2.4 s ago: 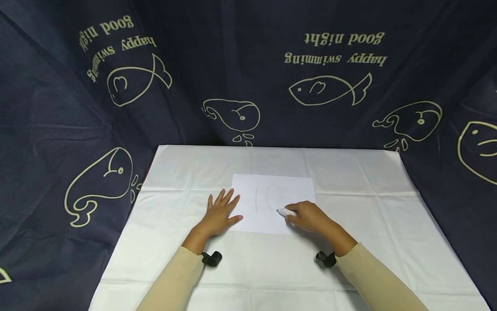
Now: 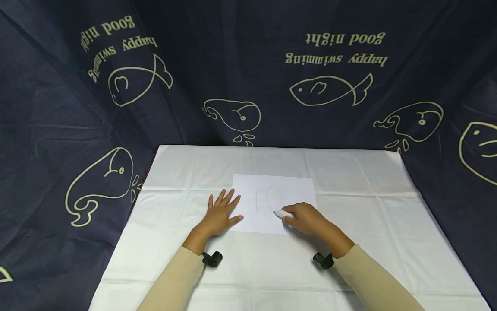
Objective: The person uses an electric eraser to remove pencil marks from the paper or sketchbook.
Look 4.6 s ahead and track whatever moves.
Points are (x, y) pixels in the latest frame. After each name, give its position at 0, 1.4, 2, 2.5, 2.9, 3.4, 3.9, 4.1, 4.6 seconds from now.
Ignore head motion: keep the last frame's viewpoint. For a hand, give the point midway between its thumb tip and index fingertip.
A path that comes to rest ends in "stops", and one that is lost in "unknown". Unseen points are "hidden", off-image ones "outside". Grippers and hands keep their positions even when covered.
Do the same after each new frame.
white electric eraser: (283, 214) (281, 210) (280, 211) (278, 205) (277, 201) (280, 208) (278, 204) (279, 209) (277, 203)
right hand: (288, 215) (286, 213) (285, 213) (283, 207) (282, 203) (285, 210) (283, 207) (284, 210) (281, 206)

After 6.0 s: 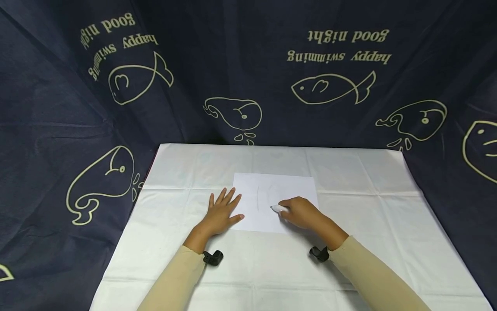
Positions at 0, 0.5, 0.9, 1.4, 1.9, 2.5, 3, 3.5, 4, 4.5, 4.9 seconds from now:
white electric eraser: (279, 208) (277, 206) (278, 209) (279, 210) (277, 205) (279, 207) (275, 198) (276, 198) (278, 189) stops
right hand: (284, 210) (282, 208) (284, 210) (284, 211) (282, 207) (284, 209) (281, 198) (281, 200) (283, 190) stops

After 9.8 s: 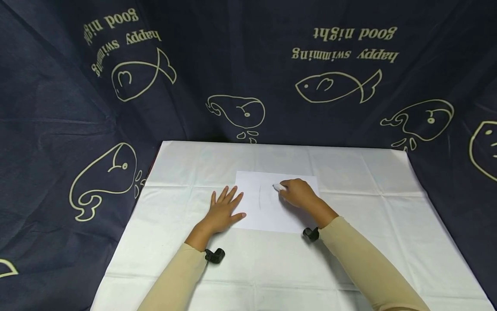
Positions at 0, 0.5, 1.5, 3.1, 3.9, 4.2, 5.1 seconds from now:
white electric eraser: (280, 187) (275, 197) (270, 210) stops
right hand: (284, 188) (280, 197) (275, 213) stops

